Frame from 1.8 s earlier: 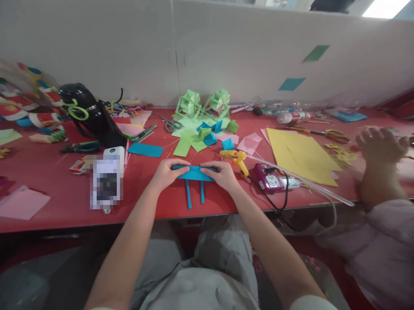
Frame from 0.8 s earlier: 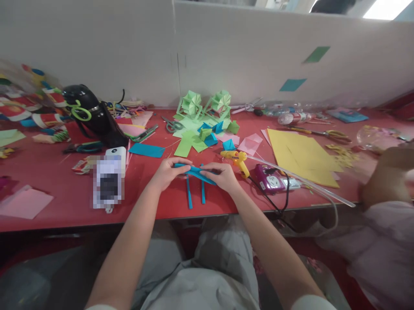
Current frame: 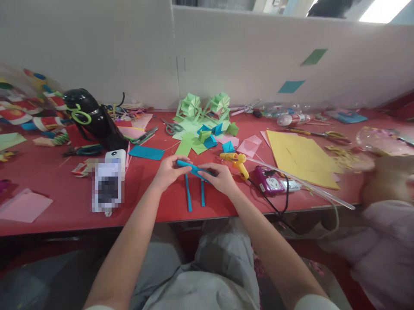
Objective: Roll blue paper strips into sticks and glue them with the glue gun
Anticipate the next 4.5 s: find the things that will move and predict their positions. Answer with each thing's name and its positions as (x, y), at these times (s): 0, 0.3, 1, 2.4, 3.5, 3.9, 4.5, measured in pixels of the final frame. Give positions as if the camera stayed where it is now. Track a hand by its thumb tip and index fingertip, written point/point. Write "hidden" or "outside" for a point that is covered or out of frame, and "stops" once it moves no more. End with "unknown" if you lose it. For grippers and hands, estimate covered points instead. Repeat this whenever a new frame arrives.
blue paper strip: (194, 170) (194, 148) (192, 149) (190, 149) (197, 185) (195, 188) (198, 193)
left hand: (194, 168)/(188, 159) (194, 140)/(190, 141) (195, 141)/(189, 141) (190, 143)/(183, 140) (185, 182)/(186, 178) (189, 184)/(191, 179) (195, 192)/(195, 186)
right hand: (198, 172)/(197, 168) (196, 152)/(197, 149) (192, 155)/(197, 152) (193, 157)/(195, 152) (208, 188)/(205, 171) (204, 181)/(202, 180) (203, 189)/(201, 185)

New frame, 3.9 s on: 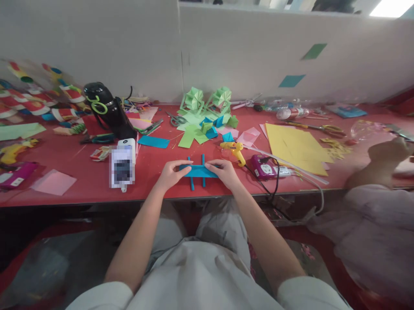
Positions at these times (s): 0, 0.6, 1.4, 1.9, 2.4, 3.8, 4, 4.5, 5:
left hand: (192, 167)/(194, 164) (198, 174)/(197, 170) (194, 169)/(194, 168) (193, 168)/(192, 167) (193, 168)/(192, 168) (194, 172)/(194, 168) (194, 171)/(194, 169) (196, 170)/(195, 169) (191, 169)/(190, 169)

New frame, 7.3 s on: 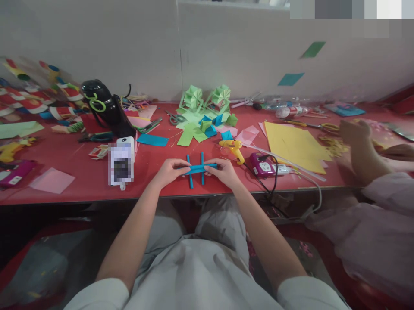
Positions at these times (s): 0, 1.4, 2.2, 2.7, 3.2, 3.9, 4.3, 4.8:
blue paper strip: (197, 169) (200, 164) (202, 161) (202, 167) (212, 165) stops
left hand: (192, 169)/(192, 167) (197, 172)/(195, 170) (200, 169)/(198, 171) (206, 167)/(203, 161) (214, 162)/(211, 152) (211, 169)/(211, 160) (213, 170)/(212, 160) (212, 171)/(211, 151)
right hand: (205, 168)/(204, 164) (208, 159)/(209, 157) (206, 154)/(206, 155) (205, 153)/(206, 157) (211, 158)/(210, 155) (212, 162)/(211, 159) (233, 156)/(240, 152) (231, 155)/(231, 154)

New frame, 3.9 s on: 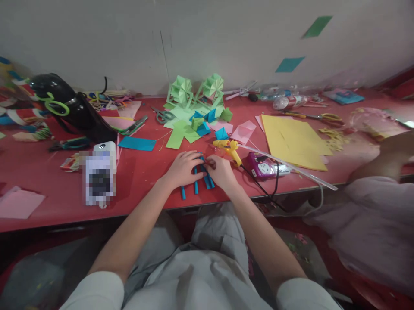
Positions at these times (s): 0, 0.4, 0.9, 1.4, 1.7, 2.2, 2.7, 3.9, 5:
yellow glue gun: (230, 147) (229, 148) (229, 149) (222, 153) (221, 154) (225, 164) (232, 178) (233, 148) (233, 148)
left hand: (205, 174)/(205, 164) (206, 176)/(205, 163) (206, 176)/(203, 154) (205, 177)/(202, 150) (205, 177)/(202, 151) (206, 176)/(202, 152) (205, 176)/(202, 152) (206, 175)/(203, 155) (203, 170)/(204, 165)
right hand: (206, 165)/(204, 162) (228, 159)/(236, 153) (225, 158)/(226, 156) (220, 162)/(221, 160) (219, 164)/(220, 162) (223, 173)/(224, 170) (233, 187)/(239, 190) (229, 174)/(230, 175) (214, 182)/(215, 182)

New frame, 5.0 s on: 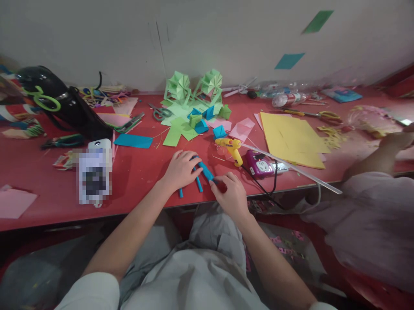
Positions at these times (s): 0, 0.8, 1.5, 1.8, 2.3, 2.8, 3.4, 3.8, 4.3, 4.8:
left hand: (201, 168)/(201, 163) (202, 169)/(202, 163) (198, 168)/(200, 163) (195, 165)/(197, 164) (196, 166)/(196, 166) (195, 165)/(197, 167) (196, 165)/(197, 168) (197, 165)/(198, 167) (199, 165)/(201, 167) (183, 146)/(185, 146)
right hand: (212, 180)/(212, 180) (211, 178)/(211, 182) (207, 175)/(206, 178) (210, 175)/(207, 176) (217, 169)/(214, 170) (216, 172)/(213, 177) (209, 174)/(211, 171) (210, 174)/(209, 175) (215, 173)/(210, 172) (217, 170)/(213, 169)

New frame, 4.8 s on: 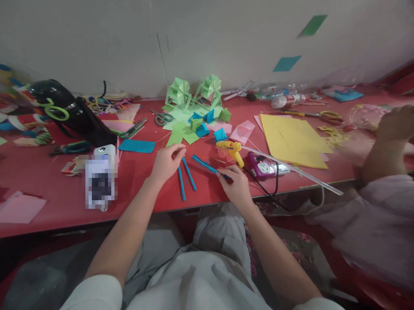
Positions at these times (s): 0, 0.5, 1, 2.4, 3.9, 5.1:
blue paper strip: (211, 169) (190, 150) (180, 143) (182, 142) (184, 142) (180, 141)
left hand: (185, 150)/(187, 150) (186, 144)/(184, 143) (177, 139)/(175, 138) (187, 148)/(185, 142) (187, 150)/(186, 144) (186, 146)/(181, 141)
right hand: (219, 173)/(215, 172) (197, 157)/(198, 157) (192, 149)/(193, 150) (189, 152)/(189, 151) (190, 153)/(188, 156) (189, 154)/(186, 152)

